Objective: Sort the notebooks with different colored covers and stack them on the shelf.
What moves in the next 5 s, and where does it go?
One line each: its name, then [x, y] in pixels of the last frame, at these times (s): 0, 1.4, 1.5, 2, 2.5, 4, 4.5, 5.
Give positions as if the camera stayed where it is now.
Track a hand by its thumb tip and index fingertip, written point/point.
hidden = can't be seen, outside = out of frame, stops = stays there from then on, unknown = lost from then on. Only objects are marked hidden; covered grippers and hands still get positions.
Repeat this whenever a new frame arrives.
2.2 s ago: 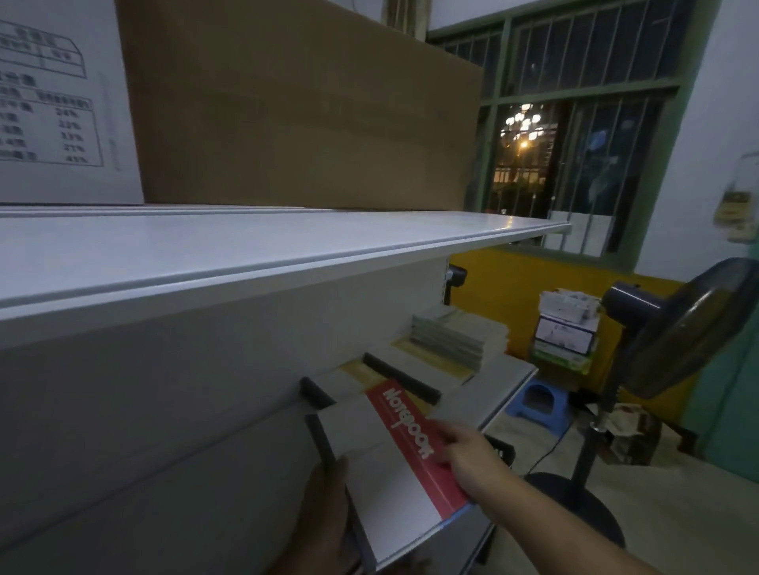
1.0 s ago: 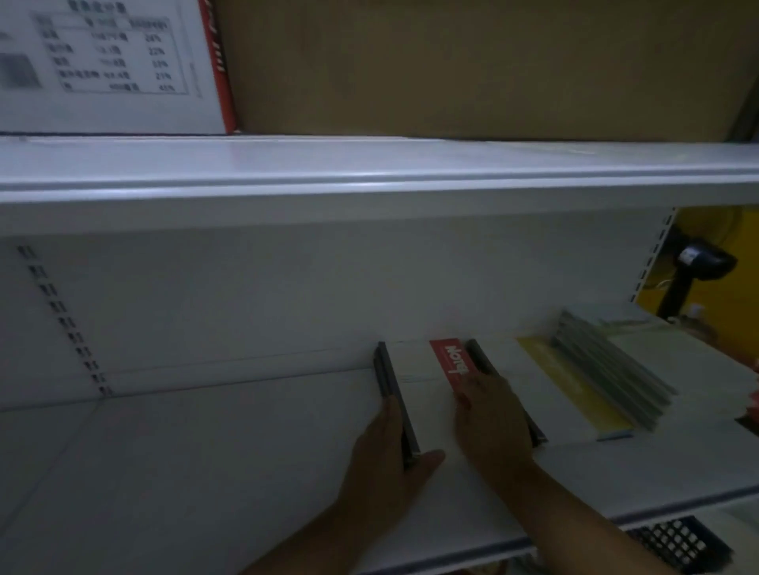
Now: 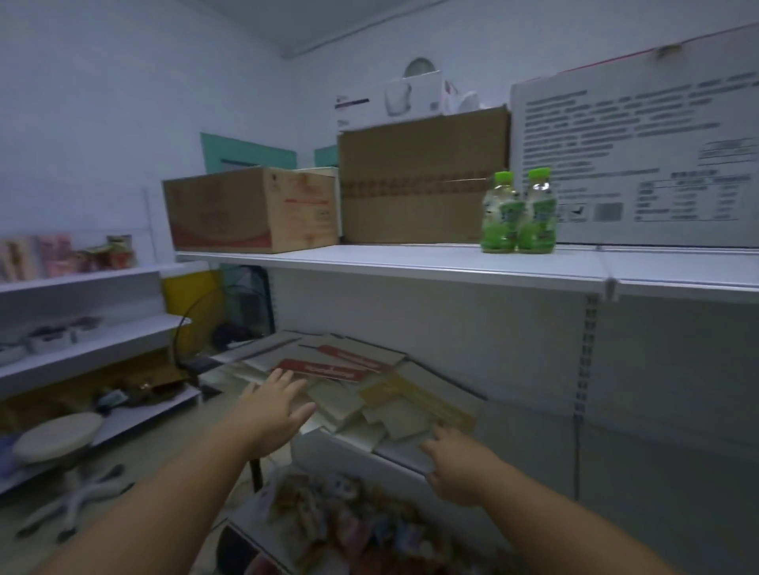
red-striped notebook: [356, 353] [319, 354] [326, 353] [302, 353] [247, 367] outside outside outside
yellow-striped notebook: hidden hidden hidden [347, 341] [274, 340] outside outside outside
red-striped notebook: [311, 363] [311, 363] [311, 363] [311, 363] [334, 360] outside outside outside
left hand: [317, 399]/[308, 372] [326, 333]/[334, 338] [322, 347]/[342, 346] [309, 327]/[315, 332] [255, 338]/[264, 330] [579, 574]/[592, 544] outside outside
right hand: [426, 466]/[421, 436] [374, 333]/[380, 317] [369, 338]/[389, 321] [354, 348]/[353, 340] [297, 362]/[322, 354] outside outside outside

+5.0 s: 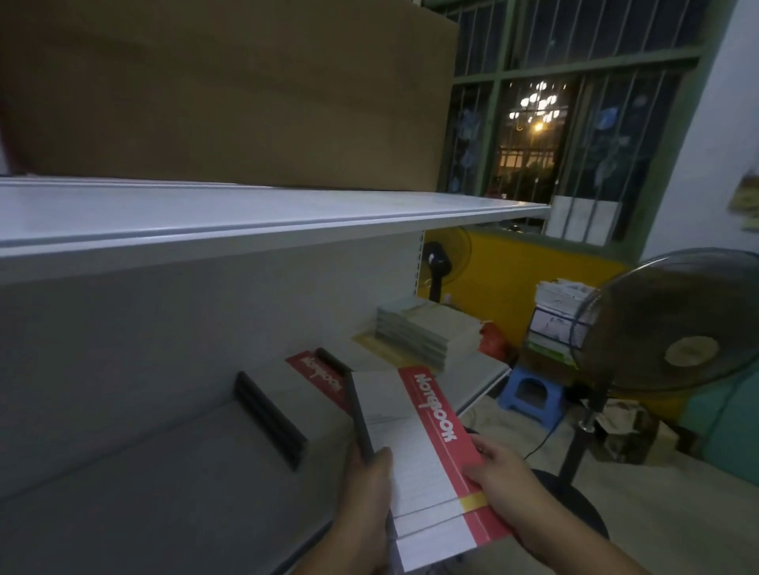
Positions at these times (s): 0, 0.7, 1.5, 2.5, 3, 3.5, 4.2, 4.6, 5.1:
red-striped notebook: [415, 443] [387, 366] [379, 364] hidden hidden hidden hidden hidden hidden
left hand: [389, 455]/[384, 424] [439, 401]/[400, 372] [399, 396]/[396, 380] unknown
right hand: [458, 468]/[448, 447] [412, 355]/[407, 356] [405, 368]/[407, 383] outside unknown

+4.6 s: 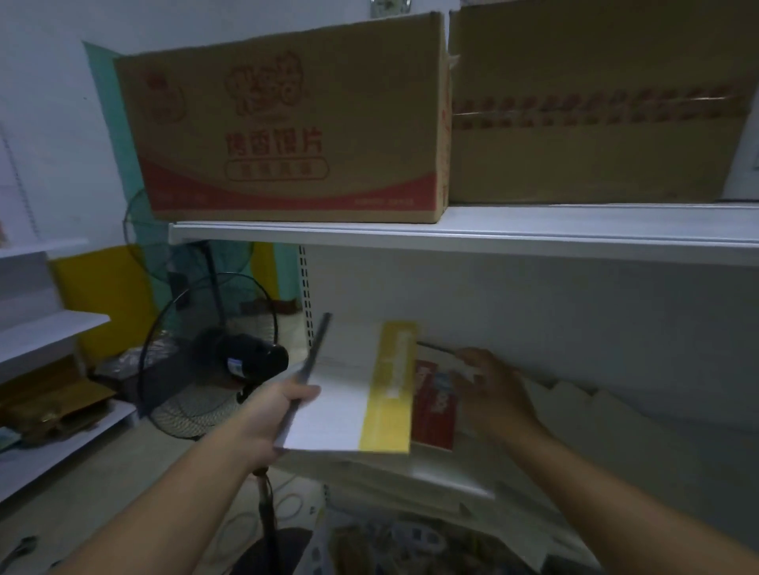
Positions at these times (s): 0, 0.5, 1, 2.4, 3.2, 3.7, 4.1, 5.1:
yellow-striped notebook: [353, 385] [255, 386] [257, 445] outside hidden hidden hidden hidden
red-striped notebook: [436, 397] [431, 374] [270, 384] hidden hidden hidden hidden hidden
red-striped notebook: [338, 388] [338, 388] [342, 386] outside hidden hidden outside hidden
left hand: [324, 393]/[332, 385] [228, 392]/[237, 372] [215, 398]/[220, 372] outside outside outside outside outside
right hand: [446, 369]/[450, 354] [404, 366]/[393, 349] [309, 455]/[323, 382] outside unknown

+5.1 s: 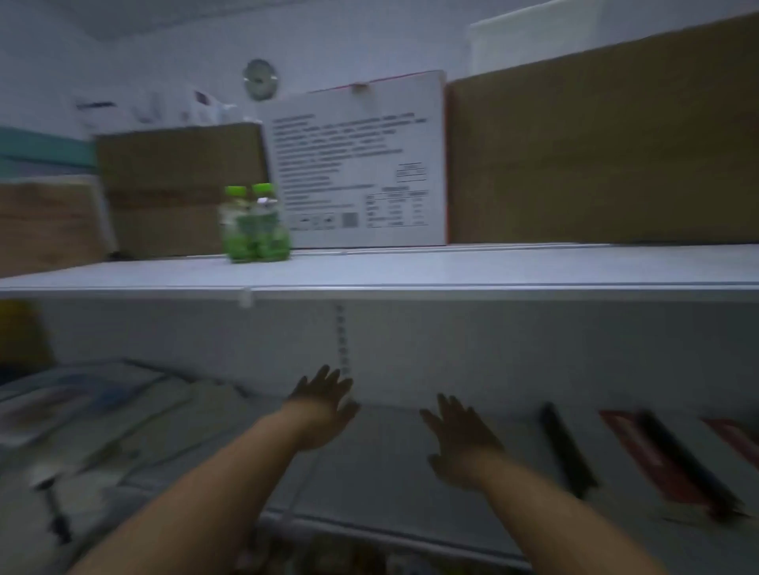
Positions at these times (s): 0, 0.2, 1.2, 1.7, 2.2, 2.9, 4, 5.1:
blue-striped notebook: [7, 382] [7, 382] [7, 382] outside outside outside outside hidden
blue-striped notebook: hidden hidden [85, 376] [110, 386] [115, 390] stops
red-striped notebook: [15, 405] [15, 405] [15, 405] [15, 405] [15, 405] [15, 405] outside outside
left hand: [356, 396]/[350, 367] [167, 429]/[164, 399] outside outside outside outside outside [234, 561]/[258, 538]
right hand: [428, 447]/[422, 399] [259, 484]/[252, 433] [62, 401]/[78, 389] [118, 371]/[120, 369] outside [24, 354]/[32, 352] outside outside

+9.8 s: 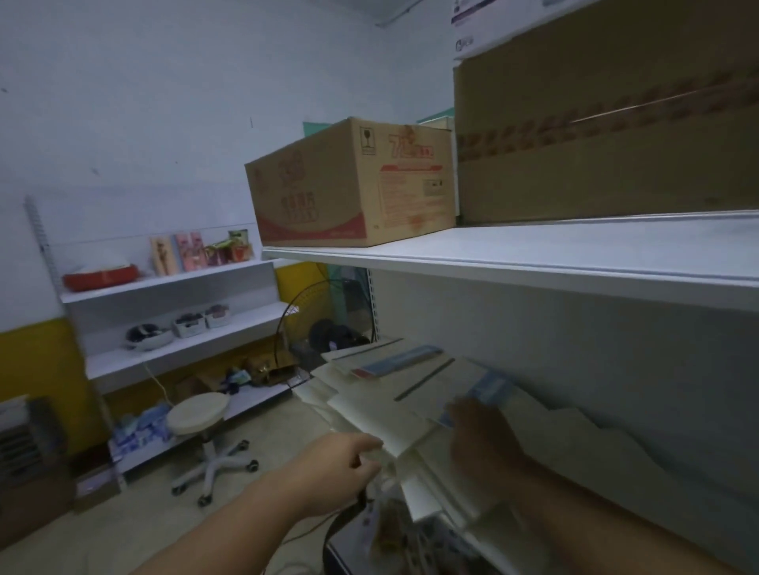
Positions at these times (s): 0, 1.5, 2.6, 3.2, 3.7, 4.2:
blue-striped notebook: [463, 391] [318, 364] [403, 441] hidden hidden hidden
blue-striped notebook: [382, 358] [358, 339] [369, 371] hidden hidden hidden
red-striped notebook: hidden [342, 354] [407, 382] hidden hidden hidden
left hand: [383, 456]/[388, 436] [287, 340]/[293, 347] [371, 360]/[388, 376] unknown
right hand: [460, 431]/[449, 400] [352, 343]/[359, 338] [389, 468]/[388, 425] unknown

